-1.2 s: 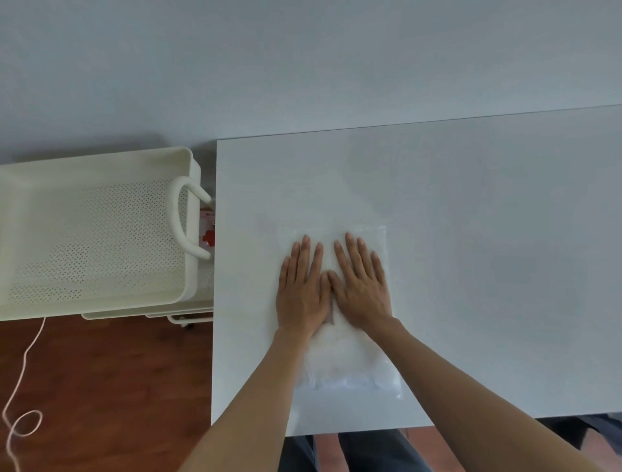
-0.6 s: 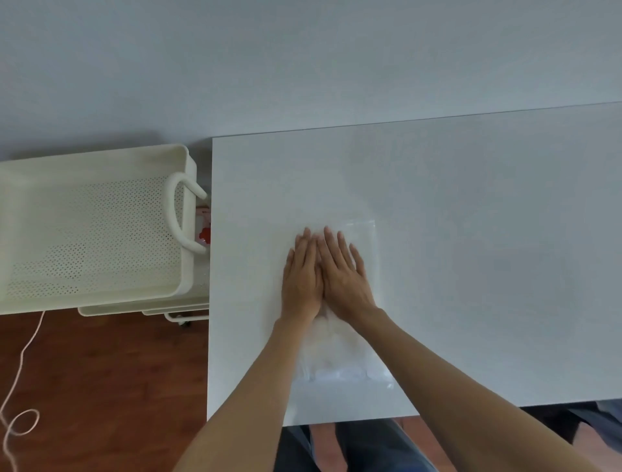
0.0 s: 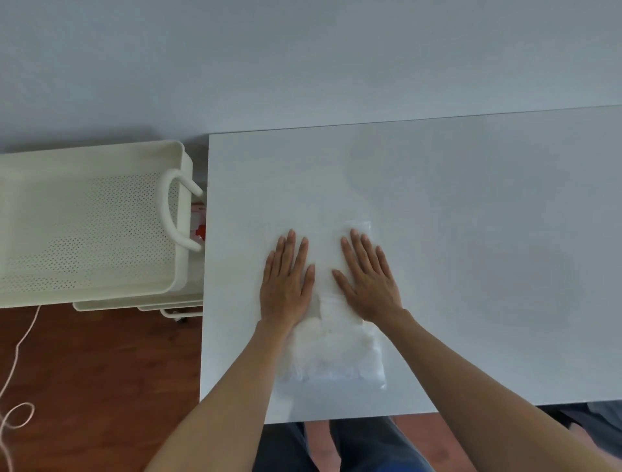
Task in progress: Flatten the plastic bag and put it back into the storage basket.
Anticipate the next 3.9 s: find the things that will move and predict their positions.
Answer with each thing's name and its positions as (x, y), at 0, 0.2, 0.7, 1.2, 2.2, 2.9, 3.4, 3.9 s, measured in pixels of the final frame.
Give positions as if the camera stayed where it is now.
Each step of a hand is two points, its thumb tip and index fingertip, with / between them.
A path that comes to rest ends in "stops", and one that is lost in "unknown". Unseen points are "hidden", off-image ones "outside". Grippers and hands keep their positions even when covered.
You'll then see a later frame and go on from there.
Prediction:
clear plastic bag with white contents: (325, 305) (325, 305) (327, 306) (322, 289) (163, 155) (66, 206) (91, 238) (75, 239)
left hand: (308, 268)/(299, 240) (304, 270)/(297, 242) (313, 324)/(280, 299) (310, 306)/(281, 278) (121, 165)/(87, 124) (36, 216)/(14, 190) (68, 243)/(56, 224) (36, 231)/(26, 207)
right hand: (339, 272)/(349, 238) (343, 273)/(348, 240) (350, 316)/(360, 280) (338, 314)/(347, 270) (171, 176)/(201, 124) (69, 225)/(99, 183) (96, 251)/(126, 219) (78, 238)/(106, 201)

